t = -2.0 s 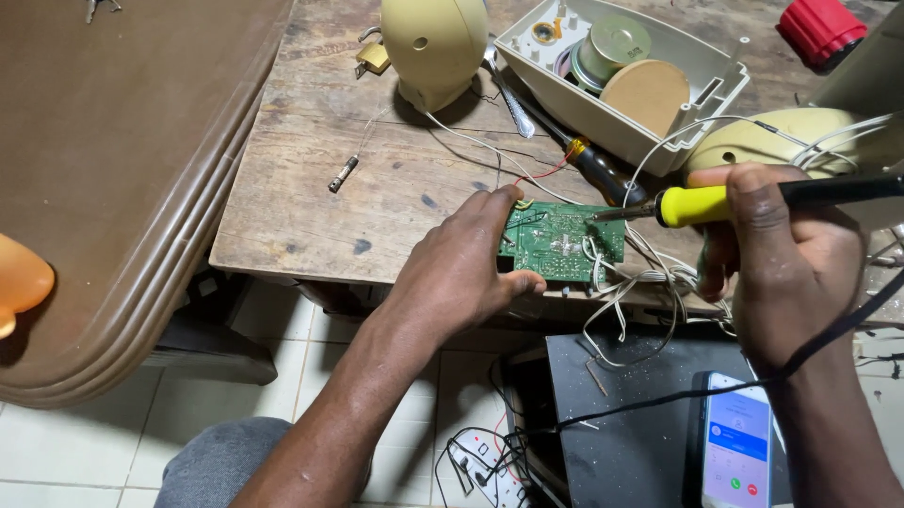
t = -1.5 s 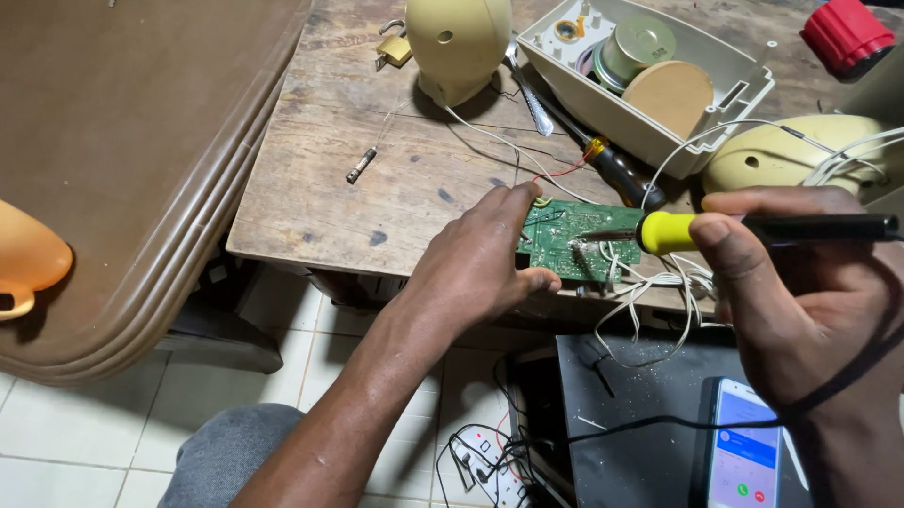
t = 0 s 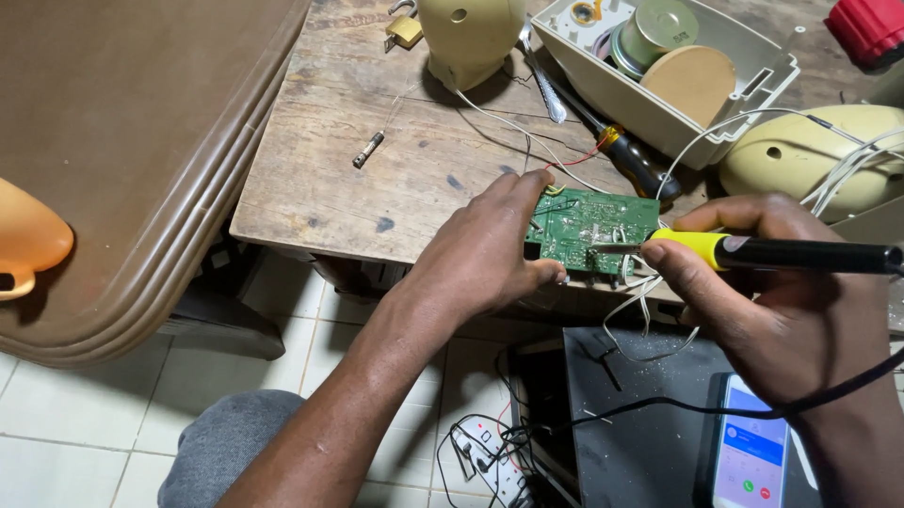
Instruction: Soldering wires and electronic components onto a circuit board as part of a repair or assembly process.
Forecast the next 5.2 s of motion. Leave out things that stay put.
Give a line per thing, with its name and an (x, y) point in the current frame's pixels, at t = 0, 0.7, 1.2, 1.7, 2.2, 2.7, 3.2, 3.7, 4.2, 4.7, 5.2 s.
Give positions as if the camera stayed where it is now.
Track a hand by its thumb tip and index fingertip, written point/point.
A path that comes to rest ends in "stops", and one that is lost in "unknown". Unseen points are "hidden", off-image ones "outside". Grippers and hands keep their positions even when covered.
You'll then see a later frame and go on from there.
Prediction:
yellow and black soldering iron: (702, 251) (701, 252) (703, 254) (712, 248) (712, 247) (713, 247) (711, 246) (720, 243) (721, 243) (727, 239) (726, 235)
right hand: (655, 245)/(683, 232) (652, 245)/(679, 239) (655, 245)/(682, 236) (668, 241)/(691, 229) (668, 238)/(695, 233) (669, 237)/(693, 232) (664, 233)/(693, 233) (677, 230)/(702, 228) (679, 229)/(704, 227) (681, 224)/(704, 226) (681, 223)/(706, 217)

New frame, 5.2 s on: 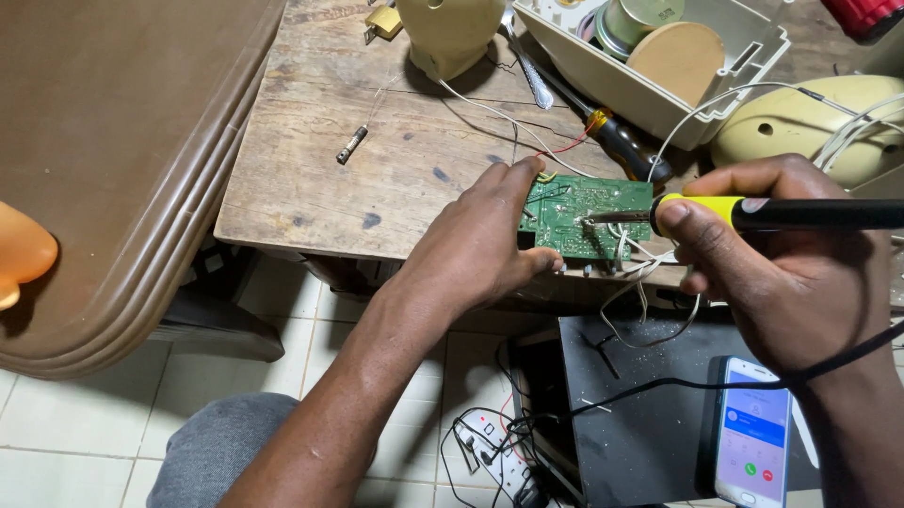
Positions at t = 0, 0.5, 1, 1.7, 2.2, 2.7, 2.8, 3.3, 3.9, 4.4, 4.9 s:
circuit board with attached wires: (586, 219) (585, 217) (586, 218) (602, 207) (597, 205) (622, 173) (603, 178) (571, 183) (553, 185) stops
yellow and black soldering iron: (713, 213) (711, 210) (744, 196) (723, 262) (705, 268) (718, 260) (705, 263) (709, 321) (644, 378) (640, 371) (612, 376)
left hand: (557, 264)/(538, 162) (560, 261)/(537, 154) (537, 271)/(554, 160) (565, 177)/(553, 185) (551, 155)/(524, 172) (609, 189)/(594, 184) (603, 185)/(596, 188) (559, 178)/(558, 185) (539, 161)/(541, 173) (541, 159)/(542, 175) (544, 160)/(543, 179)
right hand: (667, 203)/(693, 196) (667, 196)/(692, 194) (699, 176)/(720, 183) (698, 230)/(665, 199) (656, 219)/(656, 226) (685, 206)/(683, 214) (678, 210)/(670, 208) (666, 324)/(645, 318) (616, 376)/(634, 373) (615, 362)/(642, 365) (594, 351)/(624, 380)

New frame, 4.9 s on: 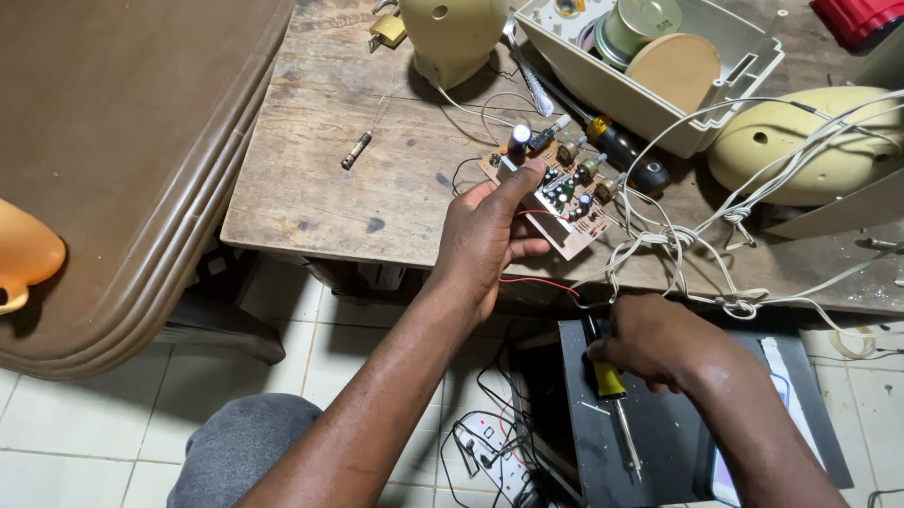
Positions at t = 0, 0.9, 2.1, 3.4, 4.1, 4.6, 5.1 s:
circuit board with attached wires: (552, 192) (566, 207) (572, 213) (572, 215) (570, 220) stops
left hand: (541, 167)/(540, 185) (546, 202)/(547, 212) (559, 208)/(549, 219) (562, 206)/(551, 217) (564, 211)/(552, 225) (564, 214)/(559, 222) (567, 216)/(560, 225)
right hand: (590, 353)/(620, 383) (661, 210)/(666, 226) (649, 222)/(652, 229) (655, 236)/(652, 234) (654, 231)/(649, 262) (644, 217)/(644, 223) (646, 215)/(643, 245)

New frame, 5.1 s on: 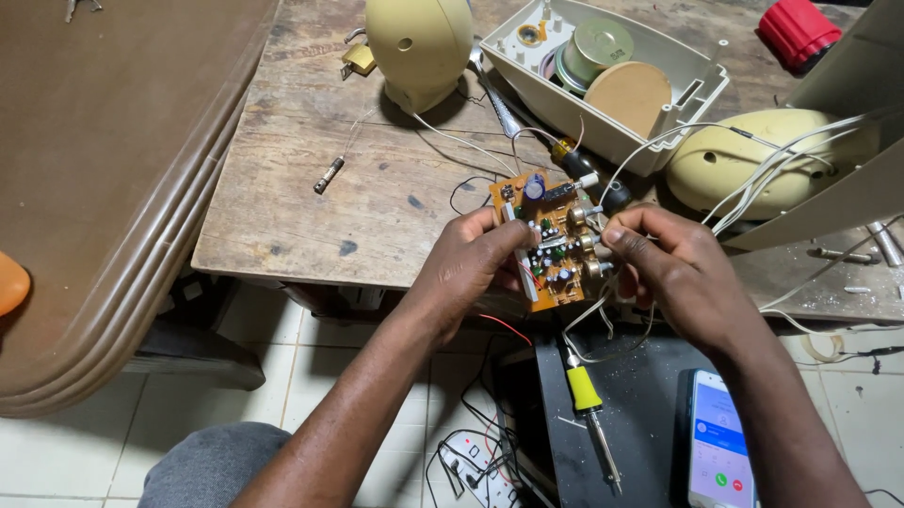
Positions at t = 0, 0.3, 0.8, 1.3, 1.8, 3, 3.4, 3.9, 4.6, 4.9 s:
circuit board with attached wires: (542, 240) (543, 243) (545, 241) (547, 247) (549, 247) (548, 246) (555, 255) stops
left hand: (532, 235)/(527, 244) (532, 235)/(530, 244) (532, 236)/(537, 235) (540, 244)/(541, 242) (540, 244)/(545, 239) (541, 245)/(546, 239) (549, 253)/(559, 242) (550, 255)/(559, 249) stops
right hand: (608, 231)/(608, 260) (610, 225)/(609, 266) (602, 226)/(611, 268) (613, 221)/(606, 239) (615, 209)/(611, 249) (610, 228)/(611, 220) (624, 215)/(620, 213) (626, 214)/(621, 230) (621, 212)/(617, 230) (624, 212)/(626, 231)

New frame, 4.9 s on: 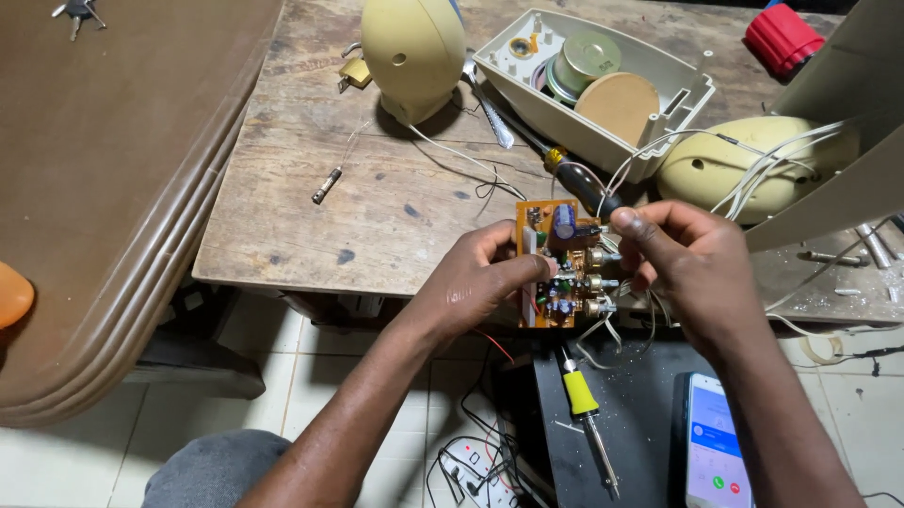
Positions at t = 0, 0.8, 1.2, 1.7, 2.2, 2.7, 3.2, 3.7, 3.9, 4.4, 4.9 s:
left hand: (547, 263)/(555, 253) (556, 260)/(556, 257) (557, 261)/(559, 256) (557, 262)/(566, 248) (548, 251)/(556, 245) (543, 241)/(550, 242) (534, 242)/(552, 227) (534, 241)/(553, 227) (534, 242)/(551, 229) (542, 250)/(558, 229) (541, 247)/(557, 234)
right hand: (615, 216)/(618, 235) (619, 226)/(619, 236) (625, 222)/(619, 234) (615, 225)/(615, 232) (611, 230)/(606, 218) (582, 249)/(604, 199) (562, 243)/(605, 196) (566, 240)/(595, 196) (565, 240)/(587, 198) (580, 241)/(610, 197) (582, 241)/(588, 227)

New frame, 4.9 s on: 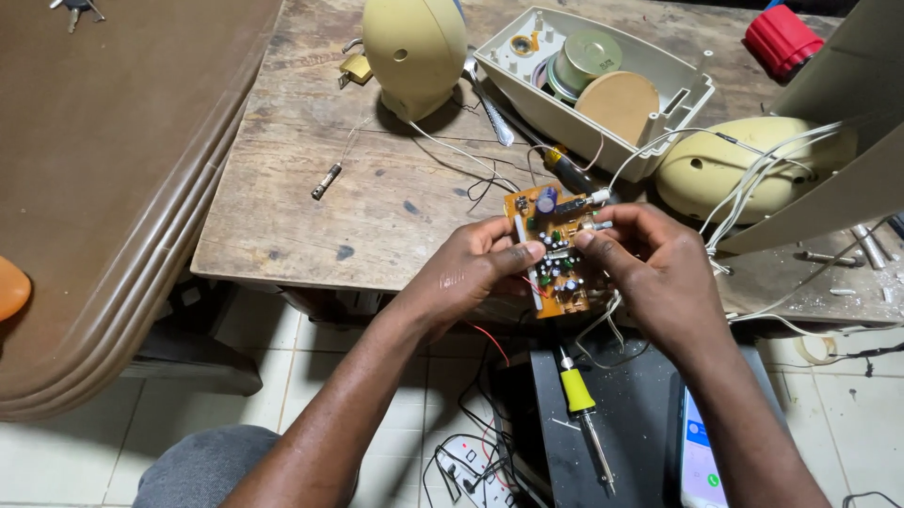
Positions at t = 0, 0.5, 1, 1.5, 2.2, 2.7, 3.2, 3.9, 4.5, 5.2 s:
circuit board with attached wires: (549, 250) (575, 256) (668, 229) (694, 228) (595, 219) (597, 226) (599, 228) (593, 228) (581, 220) (597, 221)
left hand: (541, 246)/(556, 233) (554, 246)/(571, 230) (607, 273)/(611, 189) (647, 279)/(650, 211) (610, 283)/(581, 191) (585, 283)/(585, 194) (583, 285)/(589, 193) (585, 288)/(581, 193) (572, 250)/(554, 205) (568, 256)/(569, 199)
right hand: (581, 241)/(587, 227) (601, 232)/(593, 219) (683, 199)/(612, 214) (707, 209)/(648, 196) (634, 217)/(638, 199) (626, 229)/(617, 232) (630, 230)/(615, 234) (613, 229)/(606, 233) (620, 215)/(649, 191) (616, 236)/(623, 201)

